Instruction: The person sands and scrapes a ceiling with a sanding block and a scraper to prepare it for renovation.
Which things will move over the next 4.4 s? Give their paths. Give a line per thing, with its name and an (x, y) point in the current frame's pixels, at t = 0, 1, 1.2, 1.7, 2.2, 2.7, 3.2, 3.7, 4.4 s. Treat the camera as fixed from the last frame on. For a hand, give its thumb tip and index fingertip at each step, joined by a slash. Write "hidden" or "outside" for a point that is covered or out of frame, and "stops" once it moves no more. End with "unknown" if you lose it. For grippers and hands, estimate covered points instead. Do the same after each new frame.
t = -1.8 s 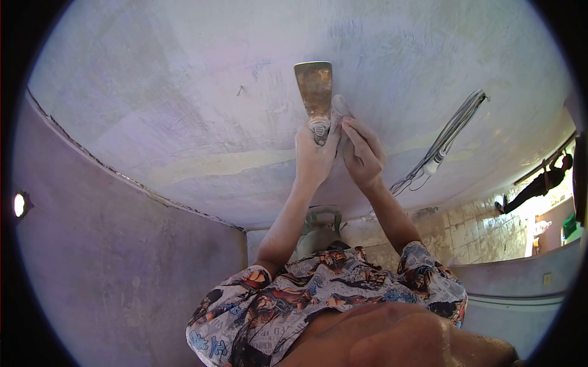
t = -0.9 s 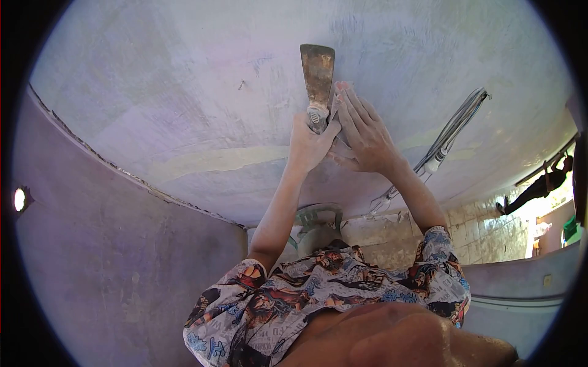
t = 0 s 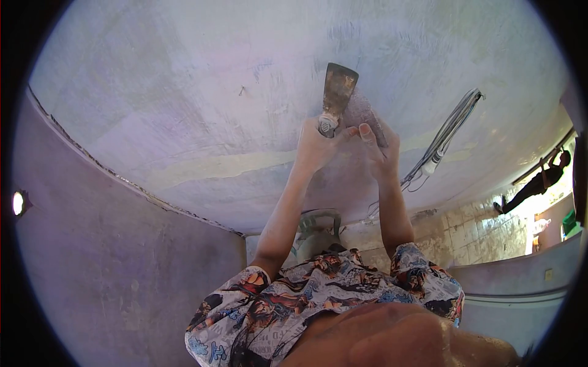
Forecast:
rusty metal scraper: (333, 106) (281, 91) (278, 86) (282, 89) (276, 81) (283, 82) (284, 80) (292, 76) (294, 73)
folded reddish sandpaper: (362, 116) outside outside (404, 30) (411, 12) (412, 32) (417, 42) (417, 11) (412, 31)
left hand: (355, 127)/(339, 136) (292, 111)/(291, 110) (290, 99)/(292, 99) (299, 102)/(292, 100) (296, 88)/(289, 88) (302, 89)/(293, 89) (304, 86)/(295, 87) (313, 82)/(304, 83) (317, 80)/(306, 80)
right hand: (363, 122)/(357, 110) outside outside (394, 36)/(393, 15) (394, 25)/(392, 7) (399, 43)/(400, 23) (401, 47)/(403, 25) (403, 27)/(402, 5) (403, 38)/(410, 19)

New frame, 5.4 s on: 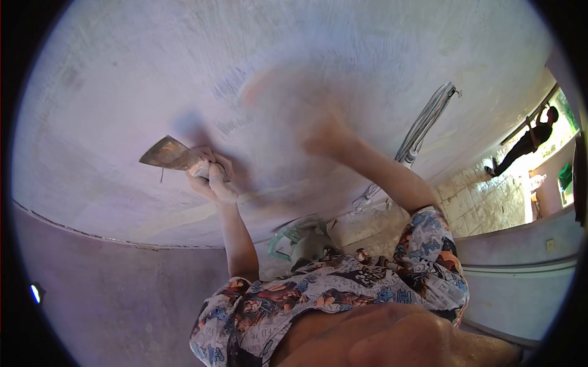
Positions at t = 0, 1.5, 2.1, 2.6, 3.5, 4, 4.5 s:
rusty metal scraper: (187, 162) (141, 193) (137, 183) (149, 183) (188, 221) (213, 218) (233, 213)
folded reddish sandpaper: (274, 92) (387, 35) (407, 28) (247, 114) (228, 223) (233, 233) (249, 234)
left hand: (210, 162)/(204, 154) (155, 200)/(152, 188) (157, 187)/(154, 174) (167, 192)/(164, 180) (197, 237)/(195, 225) (229, 235)/(218, 218) (244, 247)/(241, 237)
right hand: (289, 112)/(276, 99) (289, 77)/(296, 51) (342, 49)/(359, 14) (278, 116)/(269, 92) (243, 207)/(229, 208) (242, 224)/(239, 229) (263, 222)/(258, 225)

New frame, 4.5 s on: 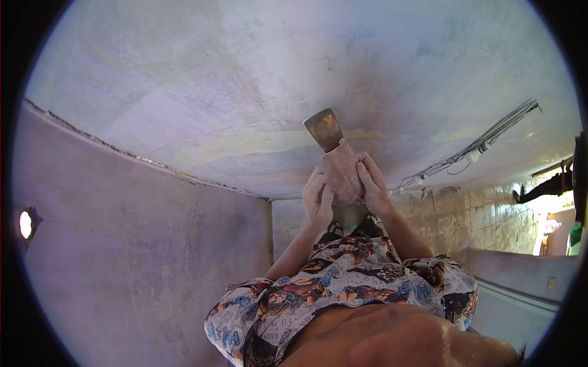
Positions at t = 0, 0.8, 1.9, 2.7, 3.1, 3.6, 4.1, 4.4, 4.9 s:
rusty metal scraper: (331, 145) (341, 148) (339, 162) (375, 161) (367, 151) (349, 158) (330, 154) (312, 168) (311, 168)
folded reddish sandpaper: (342, 172) (350, 175) (318, 164) (331, 162) (331, 148) (313, 145) (298, 148) (279, 152) (275, 146)
left hand: (333, 184)/(333, 173) (333, 173)/(344, 171) (313, 176)/(310, 169) (327, 169)/(321, 158) (340, 167)/(333, 141) (317, 160)/(315, 144) (301, 164)/(297, 147) (294, 162)/(286, 151) (277, 162)/(276, 134)
right hand: (361, 162)/(353, 165) (356, 185)/(354, 169) (353, 185)/(348, 170) (367, 135)/(366, 131) (348, 135)/(355, 129) (329, 149)/(334, 131) (308, 143)/(321, 135) (295, 156)/(298, 148) (290, 152)/(299, 146)

